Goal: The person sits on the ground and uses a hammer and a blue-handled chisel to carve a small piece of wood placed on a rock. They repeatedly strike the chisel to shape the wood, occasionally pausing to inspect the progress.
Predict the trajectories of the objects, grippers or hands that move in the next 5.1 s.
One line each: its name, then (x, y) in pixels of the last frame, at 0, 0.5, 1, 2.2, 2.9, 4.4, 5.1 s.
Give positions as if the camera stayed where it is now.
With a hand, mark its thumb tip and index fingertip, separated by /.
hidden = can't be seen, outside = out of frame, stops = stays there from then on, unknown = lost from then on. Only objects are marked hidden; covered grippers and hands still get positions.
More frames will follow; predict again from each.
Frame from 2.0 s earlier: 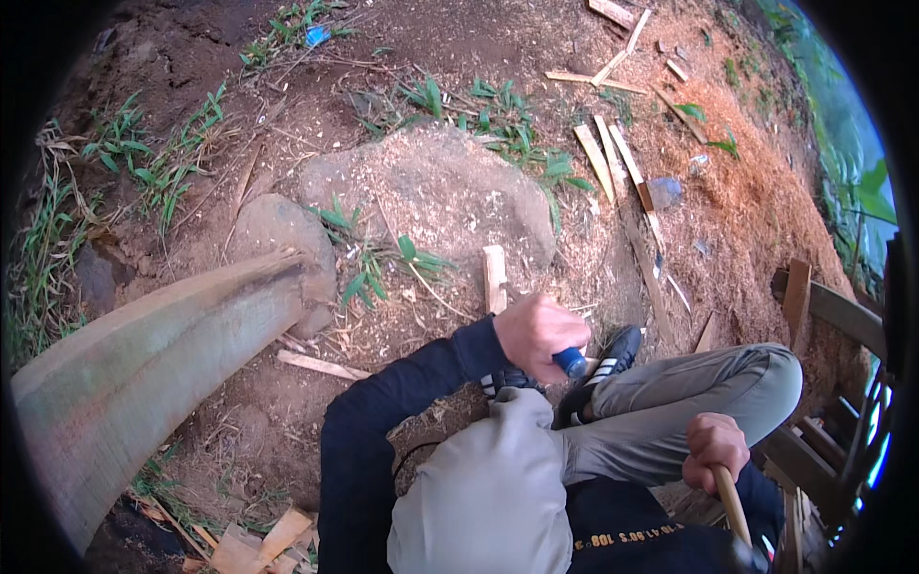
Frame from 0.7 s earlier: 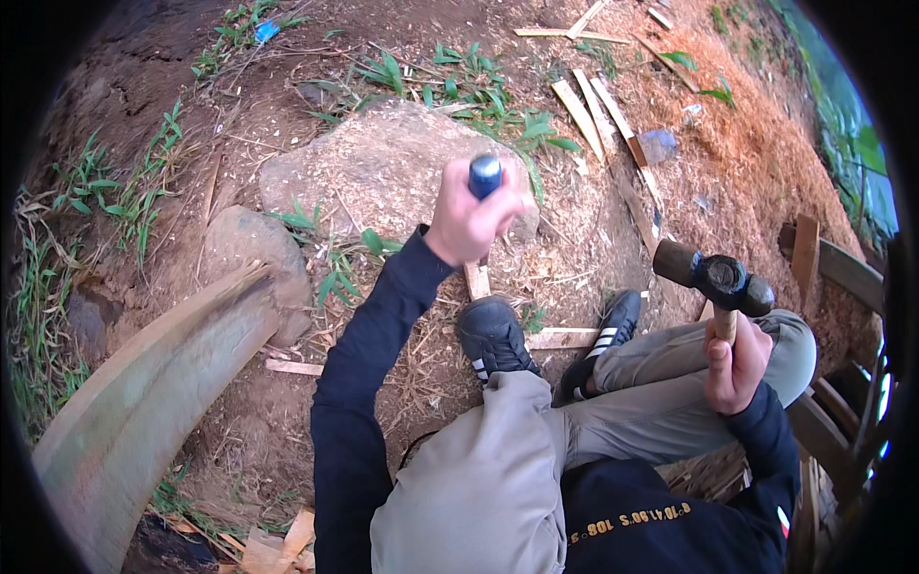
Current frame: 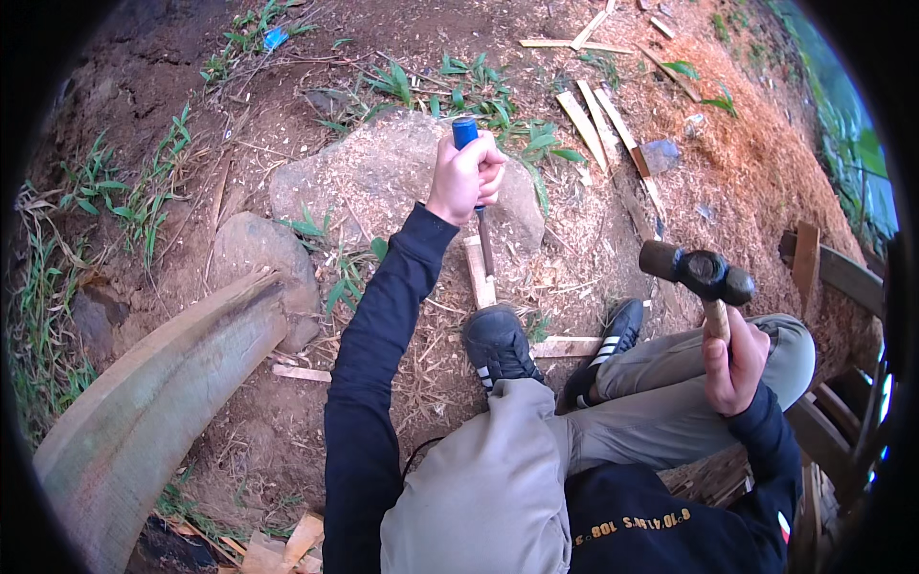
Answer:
ball-peen hammer with wooden handle: (714, 309) (664, 188) (623, 56) (612, 54) (565, 152) (642, 73) (451, 240)
blue-handled chisel: (474, 187) (493, 198) (504, 186) (502, 192) (496, 213) (475, 202) (546, 357)
small pale notched wood piece: (480, 273) (480, 273) (480, 273) (480, 273) (480, 273) (480, 273) (495, 287)
left hand: (500, 151)/(480, 166) (523, 189)/(508, 205) (535, 178)/(519, 190) (533, 186)/(520, 197) (533, 185)/(521, 197) (475, 116)/(473, 145) (590, 368)/(564, 388)
right hand: (705, 338)/(711, 340) (695, 239)/(709, 256) (646, 131)/(659, 157) (652, 88)/(684, 149) (622, 141)/(664, 168) (677, 121)/(686, 180) (484, 289)/(508, 264)

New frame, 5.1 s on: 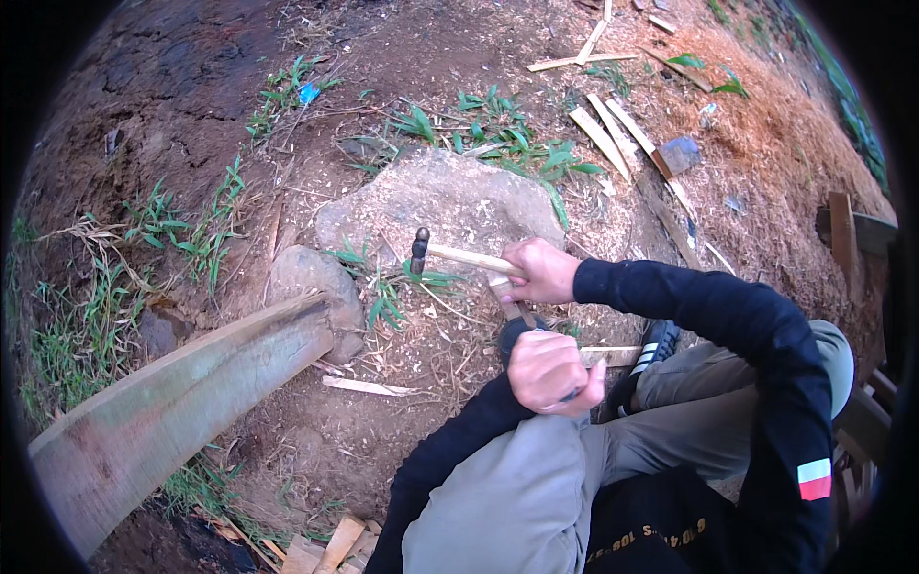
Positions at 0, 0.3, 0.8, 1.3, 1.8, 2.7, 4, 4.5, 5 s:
ball-peen hammer with wooden handle: (471, 258) (467, 242) (474, 211) (522, 106) (569, 103) (614, 98) (522, 146) (456, 146) (466, 140)
blue-handled chisel: (549, 352) (553, 345) (348, 310) (423, 281) (427, 280) (426, 315) (400, 275) (364, 263) (387, 216)
small pale notched wood piece: (507, 294) (505, 295) (501, 284) (446, 179) (463, 182) (481, 193) (434, 206) (447, 216) (449, 214)
left hand: (594, 360)/(568, 381) (617, 383)/(591, 398) (372, 248)/(382, 289) (452, 239)/(433, 251) (464, 218)/(433, 208) (476, 252)/(455, 265) (404, 238)/(403, 235) (319, 230)/(341, 259) (353, 179)/(365, 206)
right hand: (506, 301)/(525, 275) (501, 293)/(518, 269) (499, 276)/(517, 252) (469, 153)/(509, 145) (518, 158)/(570, 171) (547, 154)/(600, 175) (482, 221)/(524, 221) (466, 207)/(492, 182) (458, 205)/(492, 184)

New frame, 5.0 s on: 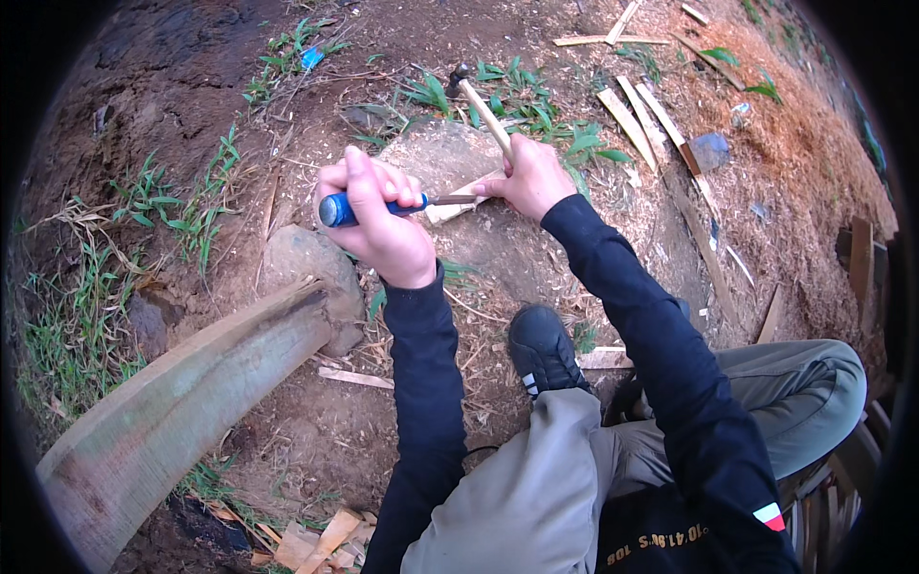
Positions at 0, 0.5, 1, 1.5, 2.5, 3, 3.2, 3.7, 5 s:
ball-peen hammer with wooden handle: (488, 115) (488, 115) (487, 117) (482, 118) (560, 31) (686, 101) hidden (786, 52) (482, 125)
blue-handled chisel: (395, 205) (405, 229) (407, 224) (421, 231) (446, 193) (476, 178) (473, 192) (497, 177) (418, 123)
small pale notched wood piece: (465, 198) (464, 199) (461, 199) (462, 198) (399, 234) (399, 234) (399, 234) (399, 234) (464, 198)
left hand: (354, 159)/(368, 192) (398, 183)/(410, 225) (388, 176)/(397, 218) (412, 181)/(422, 226) (456, 158)/(452, 190) (485, 147)/(474, 176) (483, 165)/(470, 190) (514, 156)/(492, 181) (387, 32)/(402, 61)
right hand: (475, 187)/(515, 166) (477, 192)/(511, 165) (475, 189)/(509, 159) (472, 191)/(506, 162) (684, 83)/(712, 95) (697, 151)/(709, 162) unknown

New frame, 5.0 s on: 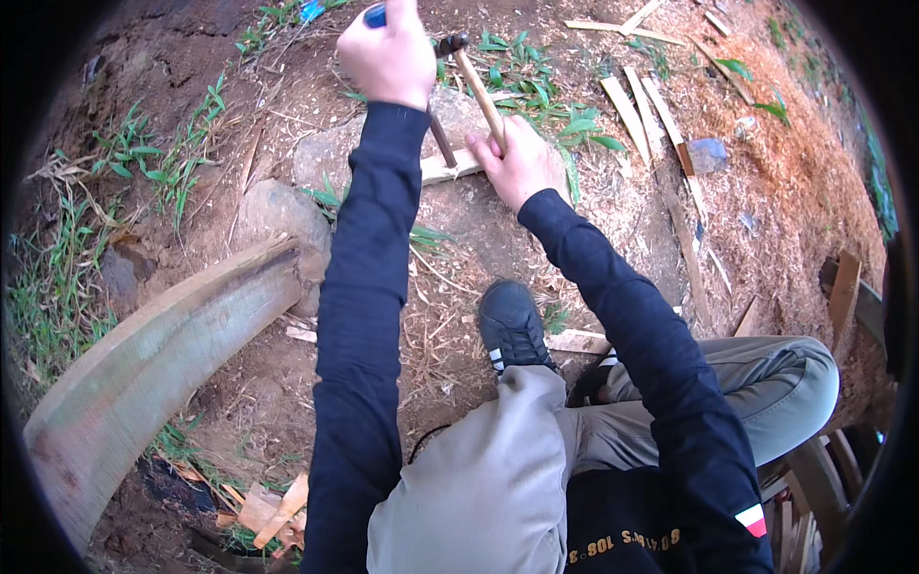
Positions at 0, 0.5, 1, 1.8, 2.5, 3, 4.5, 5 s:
ball-peen hammer with wooden handle: (481, 95) (464, 86) (473, 78) (457, 86) (440, 83) (443, 86) (458, 67) (454, 74)
blue-handled chisel: (416, 86) (397, 96) (411, 90) (371, 148) (400, 100) (392, 100) (361, 207) (370, 196)
left hand: outside/(409, 21) (402, 44)/(411, 82) (373, 19)/(393, 41) (378, 102)/(393, 143) (357, 30)/(374, 50) (368, 11)/(360, 37) (306, 175)/(348, 193) (319, 162)/(359, 184)
right hand: (472, 139)/(502, 150) (482, 129)/(494, 127) (484, 128)/(496, 124) (472, 129)/(487, 126) (467, 125)/(478, 117) (467, 127)/(479, 121) (466, 112)/(483, 106) (470, 116)/(484, 108)

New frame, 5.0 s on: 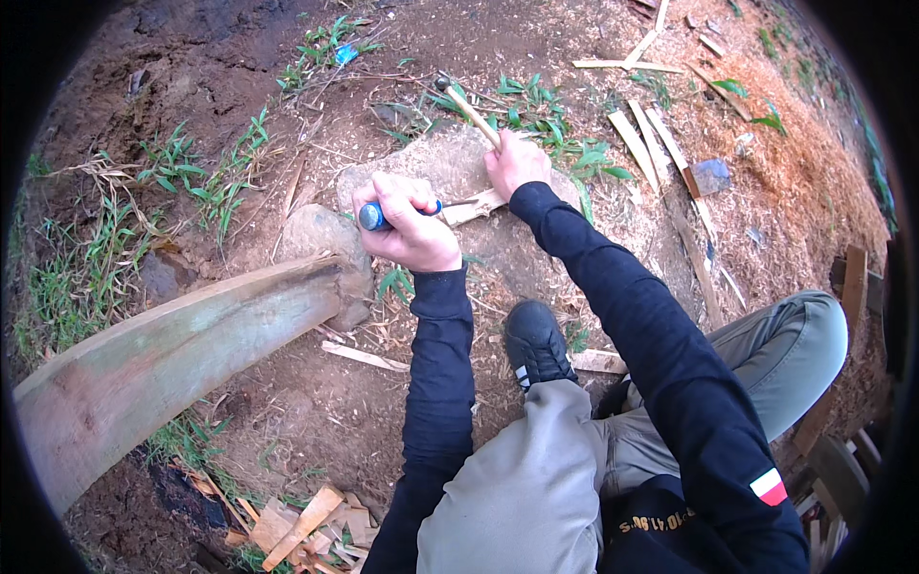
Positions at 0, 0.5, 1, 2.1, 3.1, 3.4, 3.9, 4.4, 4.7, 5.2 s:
ball-peen hammer with wooden handle: (474, 115) (471, 115) (477, 119) (515, 164) (510, 165) (512, 162) (508, 166) (528, 149) (550, 193) hidden
blue-handled chisel: (409, 210) (415, 220) (416, 222) (391, 249) (397, 246) (402, 247) (397, 253) (417, 237) (454, 220) (460, 206)
small pale notched wood piece: (472, 207) (473, 205) (475, 206) (470, 207) (469, 207) (470, 207) (467, 209) (450, 201) stops
left hand: (368, 178)/(400, 200) (385, 189)/(405, 203) (356, 220)/(378, 210) (385, 215)/(400, 238) (397, 214)/(403, 234) (399, 210)/(408, 234) (401, 218)/(404, 239) (423, 206)/(424, 217) (464, 191)/(458, 208) (471, 188)/(461, 198)
right hand: (490, 152)/(502, 145) (488, 155)/(501, 147) (478, 151)/(501, 150) (486, 215)/(518, 214) (483, 215)/(515, 214) (484, 213)/(518, 213) (480, 216)/(513, 216) (552, 199)/(571, 203) (616, 241)/(643, 216) (753, 175)/(739, 201)

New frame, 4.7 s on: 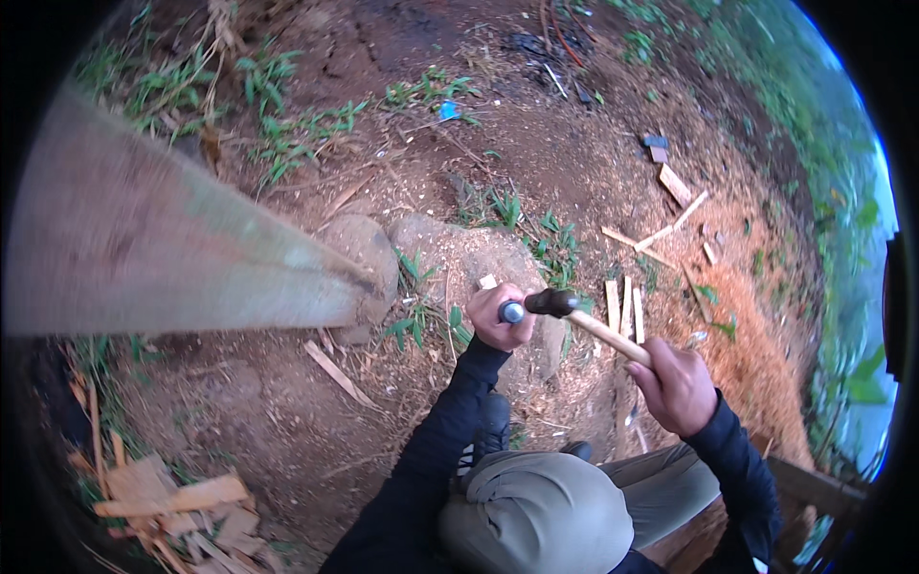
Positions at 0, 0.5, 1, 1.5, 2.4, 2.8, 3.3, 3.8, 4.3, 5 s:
ball-peen hammer with wooden handle: (600, 330) (792, 318) (702, 335) (619, 295) (626, 269) (517, 293) (539, 289) (528, 293) (574, 279) (633, 278)
blue-handled chisel: (510, 311) (520, 305) (532, 295) (522, 299) (500, 300) (432, 269) (441, 288) (444, 289) (491, 304) (512, 341)
small pale notched wood piece: (488, 284) (488, 284) (488, 284) (488, 284) (484, 305) (482, 314) (496, 306) (494, 308) (519, 294) (550, 304)
left hand: (529, 297)/(517, 305) (537, 298)/(524, 300) (550, 290)/(535, 294) (534, 286)/(522, 289) (516, 289)/(504, 302) (454, 253)/(447, 270) (456, 268)/(455, 285) (462, 276)/(455, 290) (517, 296)/(510, 285) (532, 312)/(538, 302)
right hand: (627, 373)/(646, 364) (726, 359)/(713, 367) (650, 381)/(661, 371) (639, 335)/(646, 345) (608, 309)/(596, 338) (487, 326)/(513, 338) (511, 320)/(525, 327) (497, 329)/(514, 331) (525, 318)/(543, 312) (566, 333)/(588, 312)

